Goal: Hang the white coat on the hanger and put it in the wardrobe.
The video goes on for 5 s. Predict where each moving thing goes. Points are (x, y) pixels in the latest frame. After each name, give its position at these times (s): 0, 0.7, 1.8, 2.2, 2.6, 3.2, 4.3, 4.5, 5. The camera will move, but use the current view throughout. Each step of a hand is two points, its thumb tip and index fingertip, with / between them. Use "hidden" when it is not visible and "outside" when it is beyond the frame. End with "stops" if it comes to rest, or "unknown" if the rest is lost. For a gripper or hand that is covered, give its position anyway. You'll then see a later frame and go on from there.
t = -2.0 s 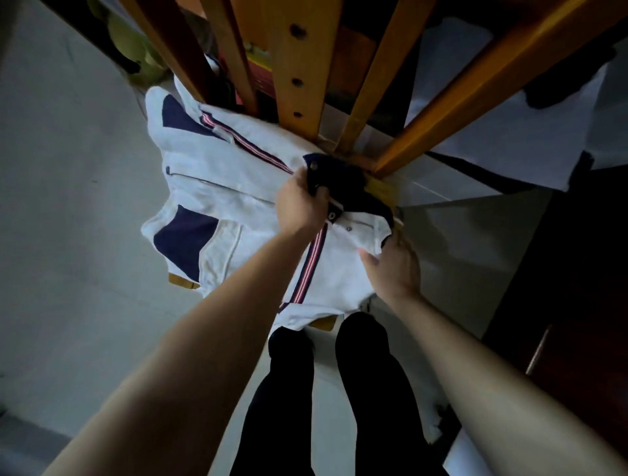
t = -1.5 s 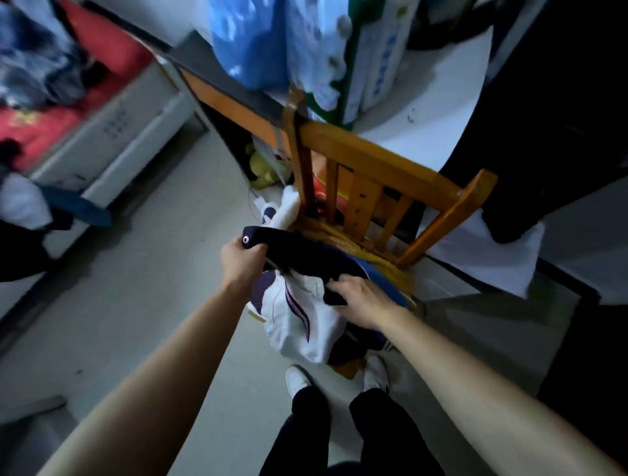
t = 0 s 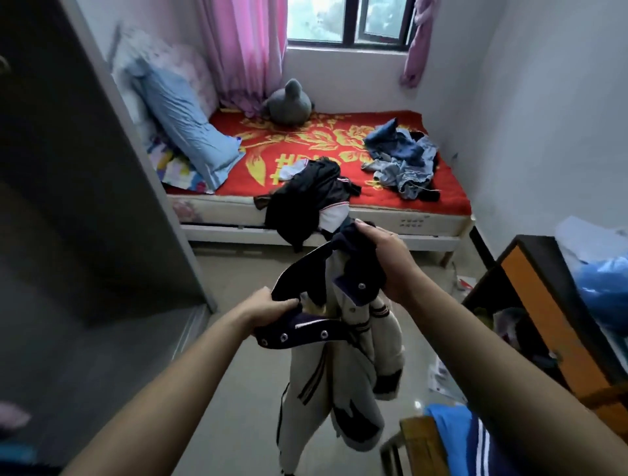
white coat with navy collar: (334, 339) (261, 263) (134, 239) (30, 234) (18, 225) (70, 185) outside outside (45, 218)
left hand: (293, 303)/(286, 310) (206, 237)/(218, 239) (30, 185)/(24, 208) outside outside outside outside outside outside
right hand: (354, 227)/(345, 233) (289, 201)/(278, 186) (122, 110)/(135, 122) (46, 190)/(63, 191) (3, 141)/outside (7, 103)/(11, 125) outside outside (31, 134)/(61, 146)

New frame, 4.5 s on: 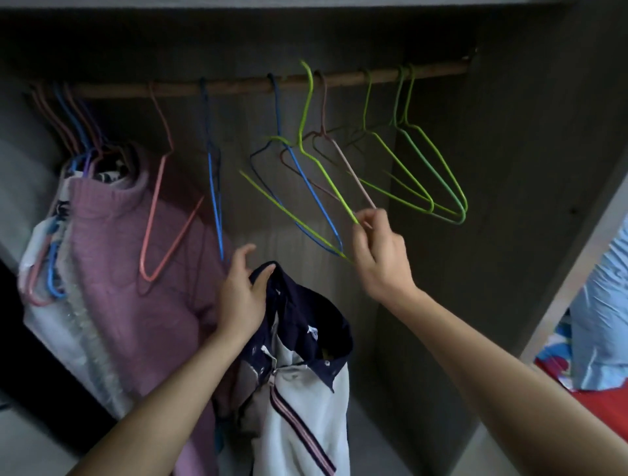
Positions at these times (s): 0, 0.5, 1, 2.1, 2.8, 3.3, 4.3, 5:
white coat with navy collar: (299, 388) (362, 399) (390, 445) (367, 432) (377, 442) (398, 427) (387, 407) (394, 420)
lime green hanger: (306, 182) (359, 258) (399, 289) (430, 419) (436, 385) (431, 376) (452, 315) (402, 317)
left hand: (271, 264)/(256, 246) (337, 287)/(340, 281) (371, 330)/(359, 314) (356, 321)/(357, 328) (359, 319)/(354, 327) (401, 326)/(401, 335) (370, 296)/(368, 305) (398, 309)/(394, 290)
right hand: (358, 225)/(356, 224) (422, 320)/(440, 344) (442, 323)/(426, 331) (417, 397)/(420, 420) (426, 328)/(420, 353) (415, 334)/(414, 360) (483, 295)/(478, 321) (524, 325)/(505, 315)

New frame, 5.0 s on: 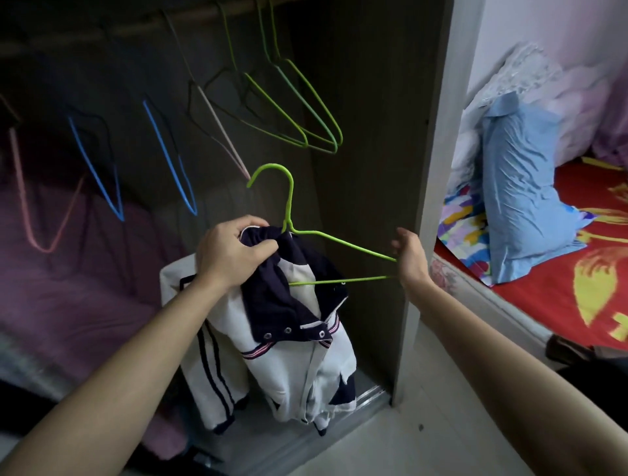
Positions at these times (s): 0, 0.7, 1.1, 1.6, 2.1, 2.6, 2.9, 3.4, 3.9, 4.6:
white coat with navy collar: (280, 334) (262, 339) (275, 332) (282, 333) (284, 339) (282, 338) (283, 336) (301, 337) (303, 323) (306, 320)
lime green hanger: (299, 250) (272, 261) (257, 259) (270, 258) (265, 249) (269, 253) (277, 256) (267, 236) (281, 218) (281, 193)
left hand: (273, 240)/(271, 225) (238, 246)/(241, 231) (220, 261)/(228, 243) (237, 266)/(242, 248) (229, 260)/(233, 242) (271, 246)/(255, 263) (281, 255)/(263, 265) (274, 226)/(278, 230) (285, 202)/(274, 206) (250, 166)/(217, 209)
right hand: (406, 235)/(396, 230) (339, 287)/(335, 283) (360, 251)/(356, 254) (369, 240)/(375, 242) (375, 250)/(364, 235) (385, 254)/(381, 242) (373, 241)/(364, 243) (314, 274)/(318, 269) (323, 209)/(334, 228) (328, 176)/(346, 178)

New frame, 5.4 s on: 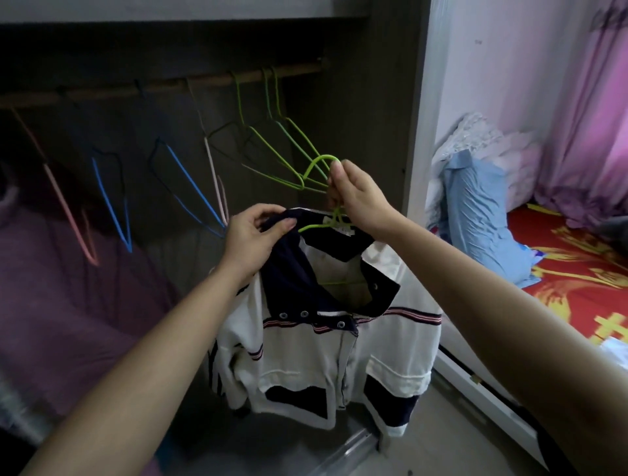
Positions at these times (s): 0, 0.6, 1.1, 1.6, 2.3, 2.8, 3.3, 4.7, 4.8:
white coat with navy collar: (329, 324) (329, 336) (335, 347) (331, 350) (323, 344) (320, 346) (321, 333) (335, 357) (334, 356)
lime green hanger: (334, 231) (323, 243) (338, 255) (334, 256) (324, 246) (320, 243) (327, 236) (326, 263) (321, 257)
left hand: (292, 223)/(287, 213) (291, 220)/(293, 234) (307, 223)/(299, 239) (314, 253)/(306, 268) (303, 244)/(299, 254) (293, 239)/(285, 248) (305, 231)/(298, 240) (287, 291)/(288, 265) (288, 273)/(285, 264)
right hand: (334, 167)/(332, 187) (313, 171)/(320, 195) (331, 189)/(335, 215) (344, 192)/(335, 205) (353, 214)/(359, 232) (372, 241)/(375, 254) (326, 235)/(334, 240) (303, 190)/(310, 214) (307, 180)/(313, 210)

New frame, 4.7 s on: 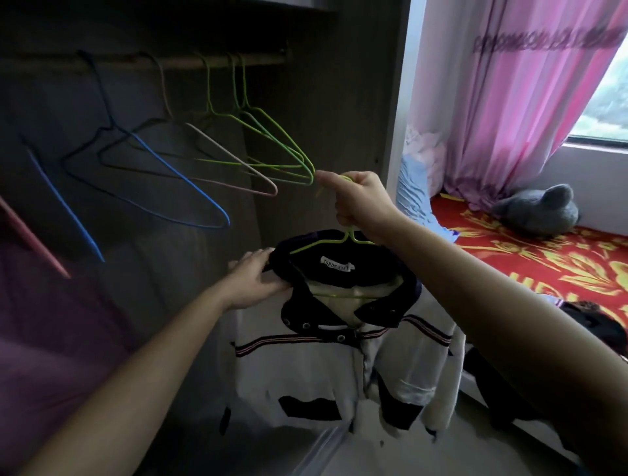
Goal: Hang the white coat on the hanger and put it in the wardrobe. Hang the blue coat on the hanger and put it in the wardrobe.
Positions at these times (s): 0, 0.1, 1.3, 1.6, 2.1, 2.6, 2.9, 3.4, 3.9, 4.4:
white coat with navy collar: (343, 339) (346, 337) (354, 273) (325, 213) (292, 205) (289, 211) (289, 211) (289, 211) hidden hidden
lime green hanger: (348, 243) (349, 236) (333, 170) (300, 104) (271, 98) (269, 102) (269, 102) hidden hidden hidden
bunch of green and pink hangers: (240, 152) (240, 152) (235, 156) (218, 149) (201, 158) (178, 162) (176, 161) hidden hidden hidden
left hand: (290, 282)/(282, 257) (289, 264)/(283, 255) (284, 151)/(258, 159) (270, 149)/(242, 160) (240, 168)/(227, 179) (226, 173)/(211, 181) (267, 199)/(260, 188) (399, 281)/(391, 269) outside unknown
right hand: (315, 174)/(326, 197) (326, 163)/(333, 193) (335, 175)/(345, 189) (308, 109)/(309, 116) (281, 110)/(275, 104) (283, 141)/(289, 128) (323, 196)/(327, 185) (475, 307)/(480, 296) outside unknown

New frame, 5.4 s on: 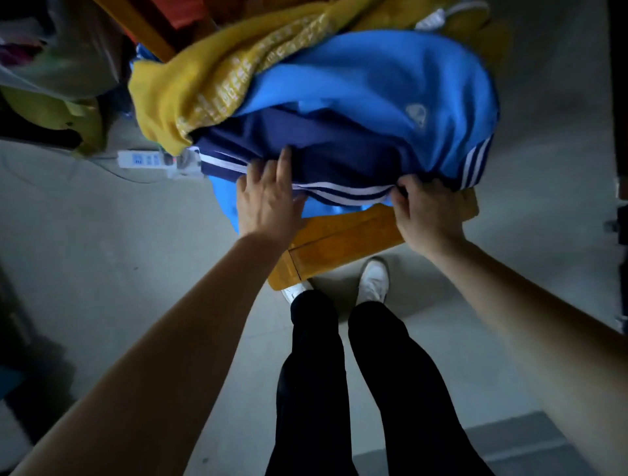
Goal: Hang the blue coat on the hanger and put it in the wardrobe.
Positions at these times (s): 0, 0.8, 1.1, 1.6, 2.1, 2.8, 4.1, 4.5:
blue coat with white stripes: (353, 128) (314, 163) (289, 174) (312, 184) (195, 88) hidden outside outside
left hand: (302, 192)/(281, 148) (266, 245)/(264, 226) (263, 178)/(255, 199) (195, 158)/(207, 160) unknown
right hand: (394, 188)/(402, 190) (426, 176)/(437, 165) (368, 241)/(358, 235) (408, 223)/(420, 262) unknown

